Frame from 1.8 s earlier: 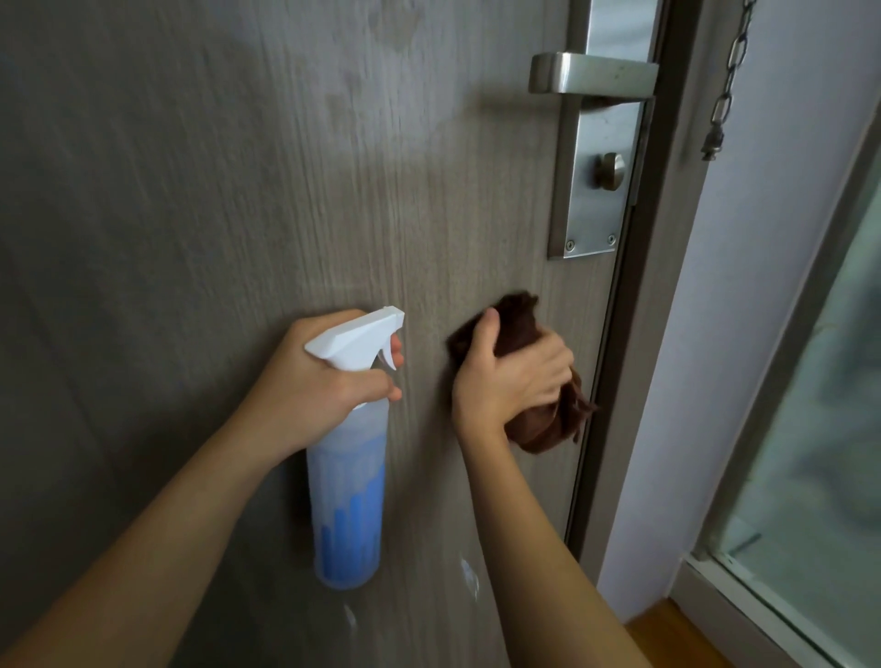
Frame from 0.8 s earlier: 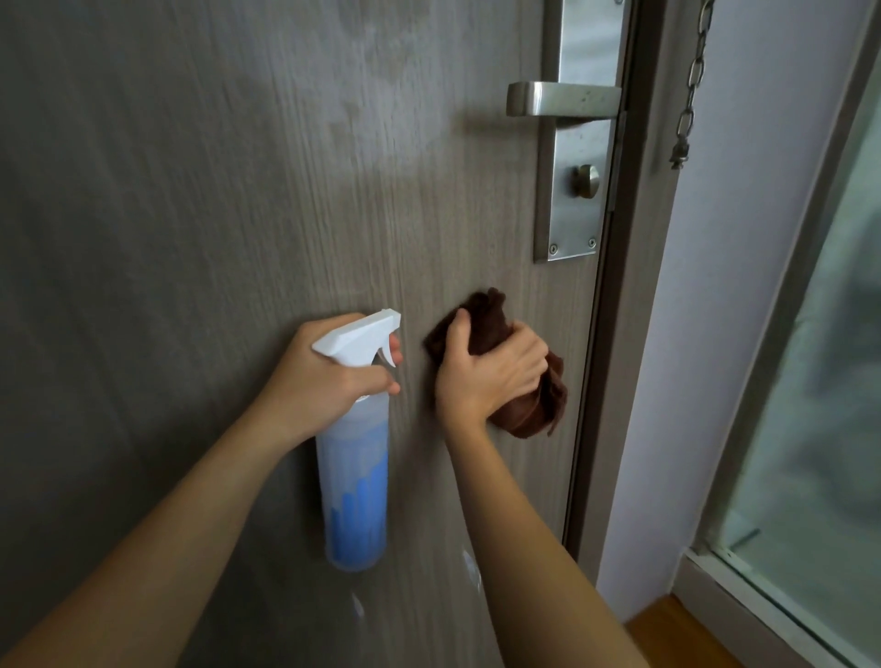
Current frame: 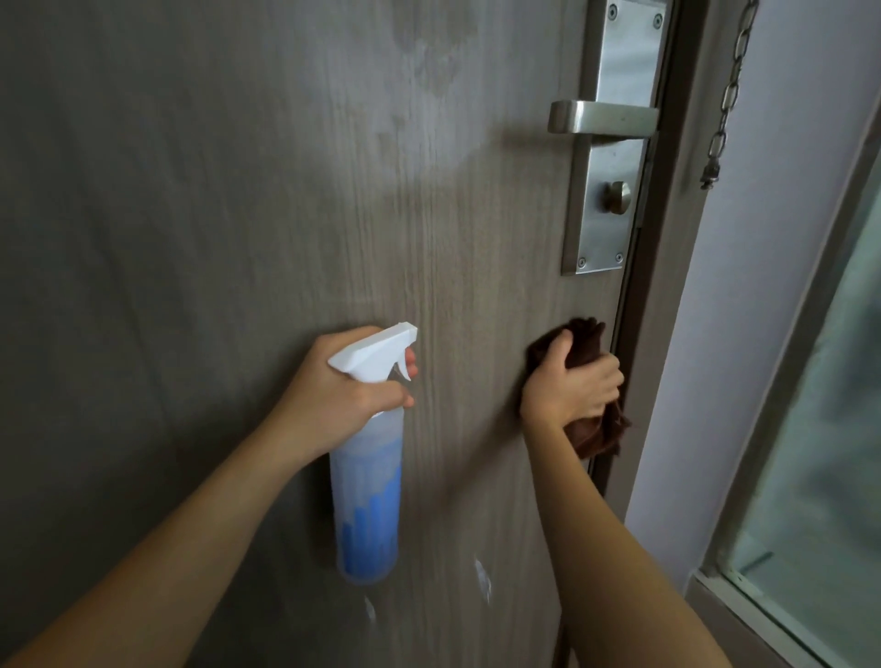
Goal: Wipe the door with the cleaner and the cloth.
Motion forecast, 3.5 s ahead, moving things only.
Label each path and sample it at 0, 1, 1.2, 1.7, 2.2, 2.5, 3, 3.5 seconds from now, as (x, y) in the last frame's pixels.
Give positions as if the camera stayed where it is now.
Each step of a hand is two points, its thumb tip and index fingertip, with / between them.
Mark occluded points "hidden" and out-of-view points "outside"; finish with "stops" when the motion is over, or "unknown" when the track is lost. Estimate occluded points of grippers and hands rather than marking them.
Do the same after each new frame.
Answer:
spray bottle with blue cleaner: (368, 457) (319, 502) (374, 519) (443, 525) (447, 553) (439, 573) (454, 646) (455, 654)
dark brown cloth: (580, 387) (503, 341) (508, 351) (524, 372) (532, 414) (534, 445) (546, 507) (548, 523)
left hand: (413, 400)/(410, 376) (370, 437)/(373, 415) (409, 461)/(414, 441) (463, 472)/(469, 459) (472, 493)/(472, 487) (473, 511)/(472, 503) (476, 589)/(470, 579) (473, 608)/(470, 595)
right hand: (572, 330)/(581, 356) (478, 284)/(513, 306) (480, 294)/(513, 312) (481, 333)/(513, 342) (500, 379)/(527, 384) (520, 403)/(540, 414) (531, 474)/(548, 473) (532, 489)/(547, 487)

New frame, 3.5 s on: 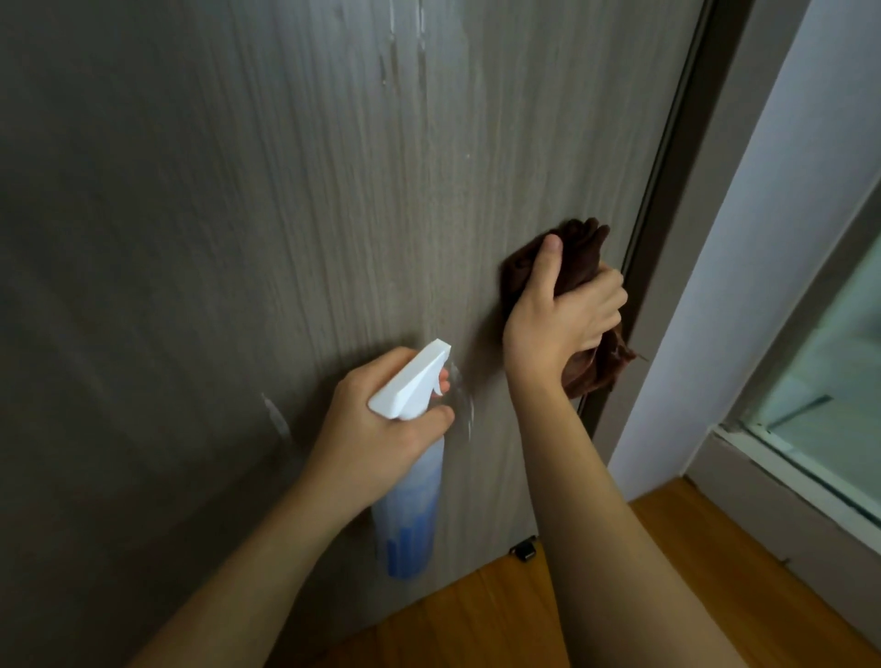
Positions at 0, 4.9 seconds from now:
spray bottle with blue cleaner: (414, 474) (276, 510)
left hand: (446, 411)/(442, 394) (323, 437)/(315, 410)

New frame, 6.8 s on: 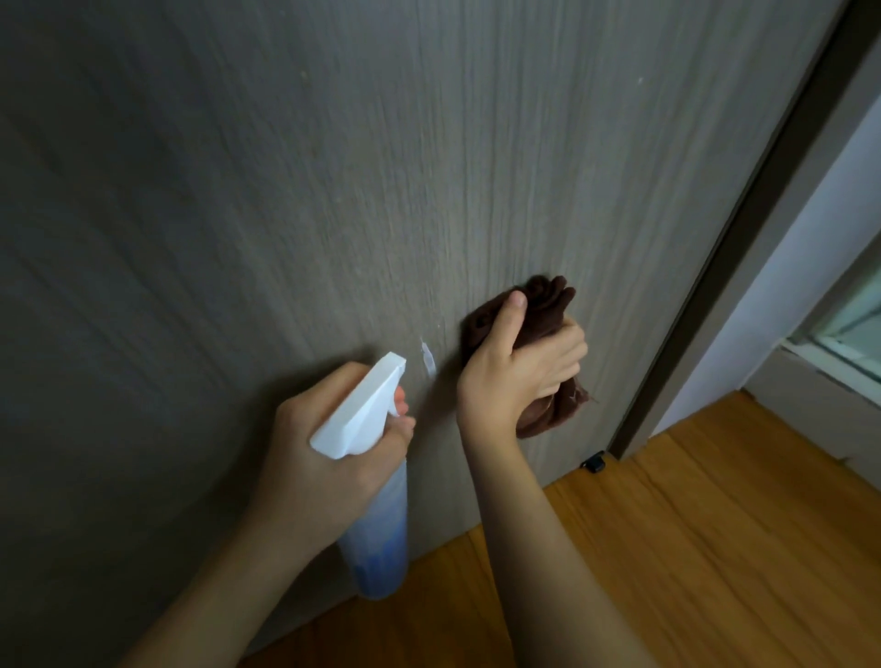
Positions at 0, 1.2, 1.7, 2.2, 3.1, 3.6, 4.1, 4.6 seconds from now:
spray bottle with blue cleaner: (381, 499) (322, 523) (296, 515) (288, 520) (268, 511) (267, 508) (213, 540) (146, 602)
dark brown cloth: (530, 355) hidden (442, 360) (437, 439) (443, 346) (446, 402) (430, 410) (371, 318)
left hand: (411, 415)/(395, 409) (352, 440)/(340, 423) (326, 432)/(315, 411) (315, 439)/(300, 421) (294, 429)/(276, 406) (286, 425)/(273, 397) (233, 445)/(217, 410) (166, 483)/(147, 450)

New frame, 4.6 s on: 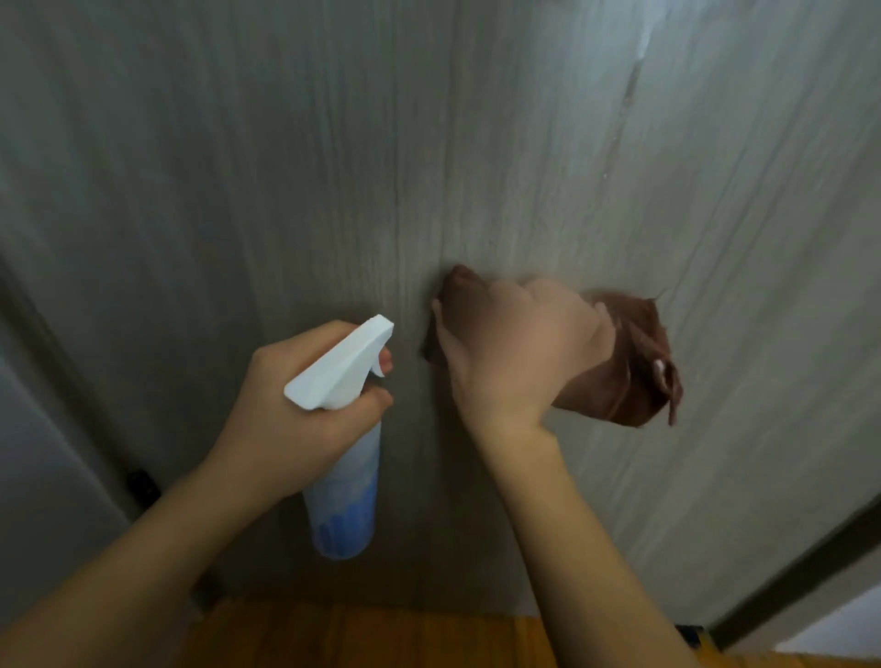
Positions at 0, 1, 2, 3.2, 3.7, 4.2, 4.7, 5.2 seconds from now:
spray bottle with blue cleaner: (346, 461) (290, 460) (138, 488) (23, 477) (3, 474) (3, 466) (4, 474) (23, 495)
dark brown cloth: (555, 348) (505, 342) (437, 366) (286, 363) (303, 444) (243, 348) (295, 442) (240, 365)
left hand: (386, 392)/(388, 365) (329, 384)/(326, 360) (189, 400)/(190, 387) (80, 395)/(75, 378) (57, 391)/(55, 372) (62, 388)/(54, 366) (55, 396)/(54, 374) (70, 426)/(66, 403)
right hand: (445, 312)/(499, 296) (400, 303)/(452, 289) (340, 315)/(394, 314) (191, 350)/(212, 309) (228, 431)/(256, 400) (103, 307)/(211, 287) (212, 407)/(266, 398) (133, 326)/(193, 317)

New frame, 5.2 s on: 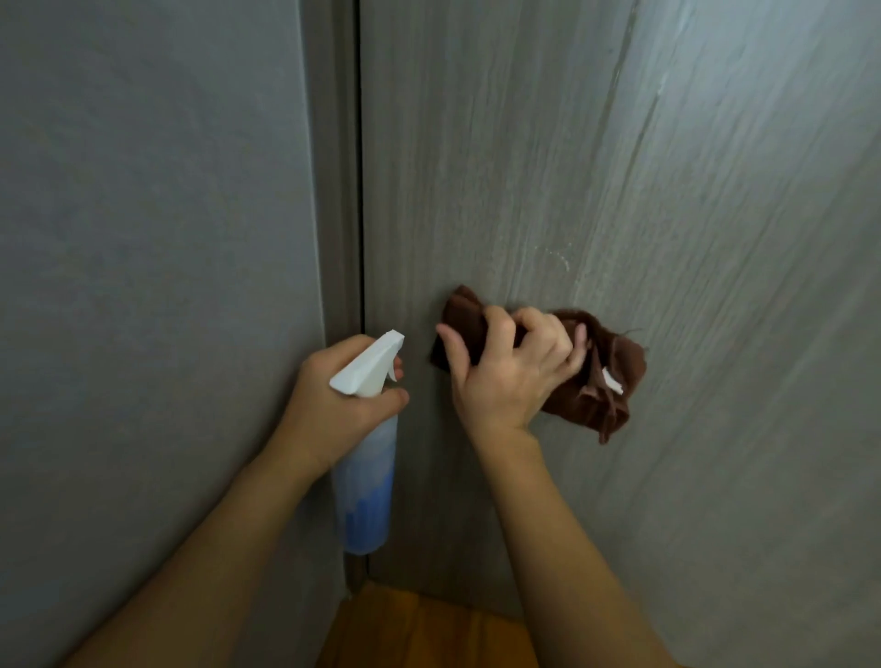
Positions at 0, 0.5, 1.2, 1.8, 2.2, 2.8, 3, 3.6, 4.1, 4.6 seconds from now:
spray bottle with blue cleaner: (368, 449) (354, 454) (342, 474) (348, 460) (354, 454) (359, 442) (360, 430) (381, 409) (546, 119) hidden
dark brown cloth: (541, 361) (516, 412) (496, 483) (524, 401) (541, 372) (556, 384) (582, 311) (589, 320) outside hidden
left hand: (402, 395)/(398, 374) (409, 404)/(385, 369) (396, 419)/(377, 385) (398, 403)/(380, 370) (408, 401)/(388, 365) (420, 387)/(396, 354) (412, 376)/(391, 348) (440, 348)/(419, 310) outside unknown
right hand: (452, 315)/(497, 313) (435, 376)/(469, 367) (426, 459)/(454, 444) (443, 362)/(480, 353) (456, 330)/(492, 328) (467, 350)/(504, 340) (487, 265)/(525, 265) (488, 327)/(523, 287) outside unknown

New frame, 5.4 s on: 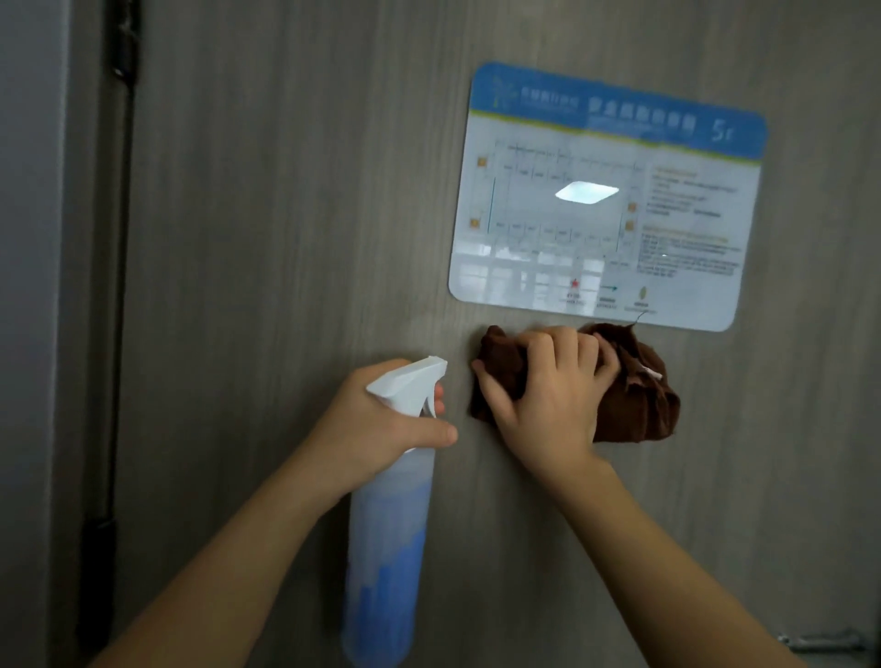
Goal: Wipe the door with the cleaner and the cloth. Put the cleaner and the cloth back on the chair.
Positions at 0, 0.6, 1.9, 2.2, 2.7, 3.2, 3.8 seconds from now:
spray bottle with blue cleaner: (391, 514) (356, 440) outside hidden hidden hidden hidden
dark brown cloth: (577, 384) (576, 357) (279, 626) outside hidden hidden hidden
left hand: (454, 435)/(442, 402) (433, 360)/(420, 332) outside/(8, 622) unknown
right hand: (487, 357)/(527, 354) (490, 335)/(531, 329) (226, 522)/(223, 560) outside unknown

